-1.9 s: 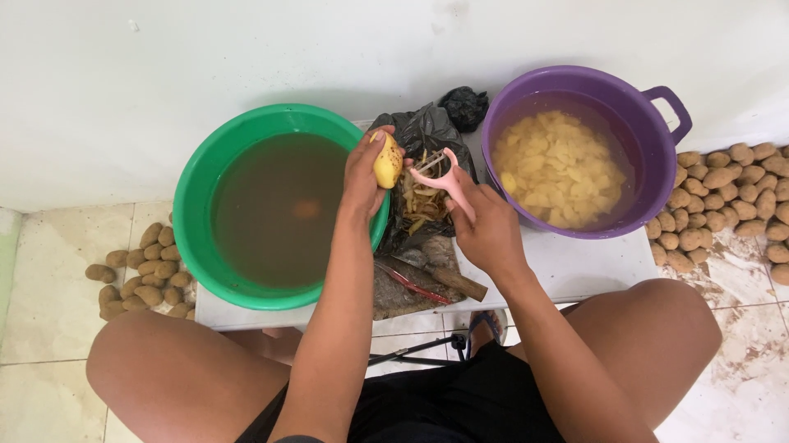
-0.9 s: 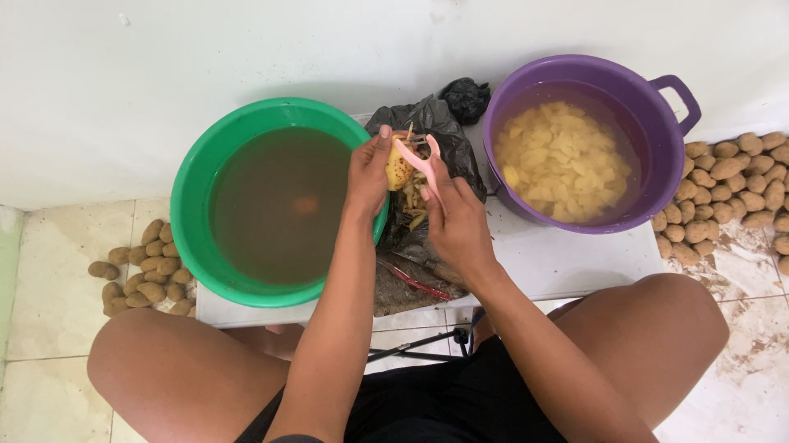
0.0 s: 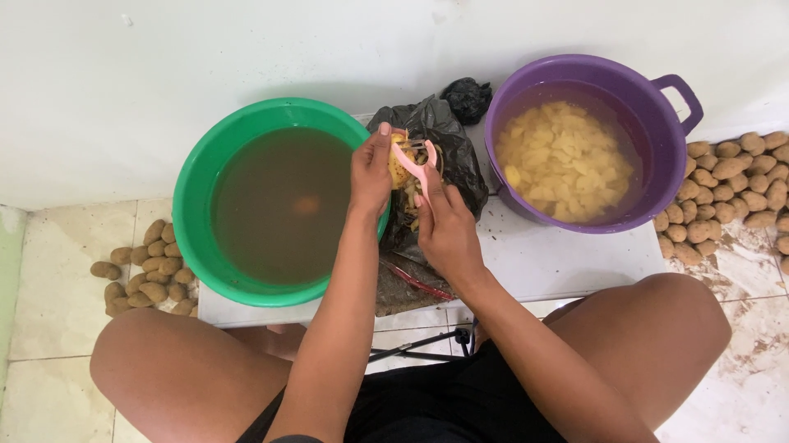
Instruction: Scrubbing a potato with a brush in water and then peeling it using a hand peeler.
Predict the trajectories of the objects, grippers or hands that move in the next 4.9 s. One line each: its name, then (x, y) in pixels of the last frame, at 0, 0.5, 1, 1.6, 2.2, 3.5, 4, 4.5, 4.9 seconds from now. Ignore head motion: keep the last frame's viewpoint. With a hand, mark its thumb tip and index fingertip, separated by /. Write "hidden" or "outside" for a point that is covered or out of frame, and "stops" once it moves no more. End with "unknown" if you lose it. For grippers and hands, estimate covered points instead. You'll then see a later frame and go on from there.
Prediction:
left hand: (384, 126)/(408, 133) (384, 126)/(407, 134) (378, 126)/(402, 132) (375, 125)/(398, 132) (375, 124)/(401, 129) (377, 126)/(388, 129) (378, 126)/(385, 128) (370, 127)/(384, 131) (377, 128)/(396, 132)
right hand: (423, 200)/(428, 166) (419, 202)/(426, 168) (417, 207)/(423, 172) (414, 213)/(421, 178) (417, 211)/(420, 177) (417, 205)/(422, 170) (414, 209)/(421, 172) (413, 213)/(417, 177) (414, 215)/(418, 178)

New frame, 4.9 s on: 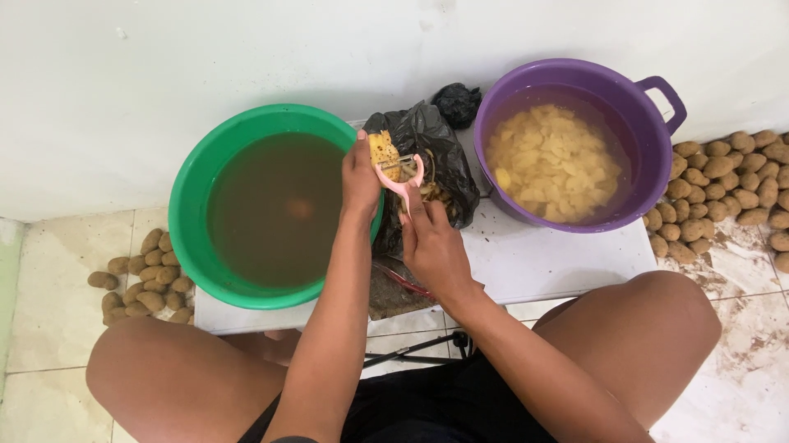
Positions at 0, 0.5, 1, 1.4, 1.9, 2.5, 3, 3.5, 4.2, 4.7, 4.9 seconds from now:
pink Y-shaped peeler: (404, 188) (403, 191) (404, 195) (403, 196) (402, 199) (414, 203) (436, 203) (429, 176) (410, 174) (406, 185) (407, 184)
right hand: (407, 219)/(411, 182) (407, 223)/(411, 187) (409, 226)/(411, 191) (406, 227)/(410, 192) (405, 229)/(408, 194) (424, 226)/(420, 196) (446, 224)/(437, 200) (443, 199)/(438, 169) (418, 201)/(417, 166) (410, 215)/(411, 180) (411, 214)/(410, 179)

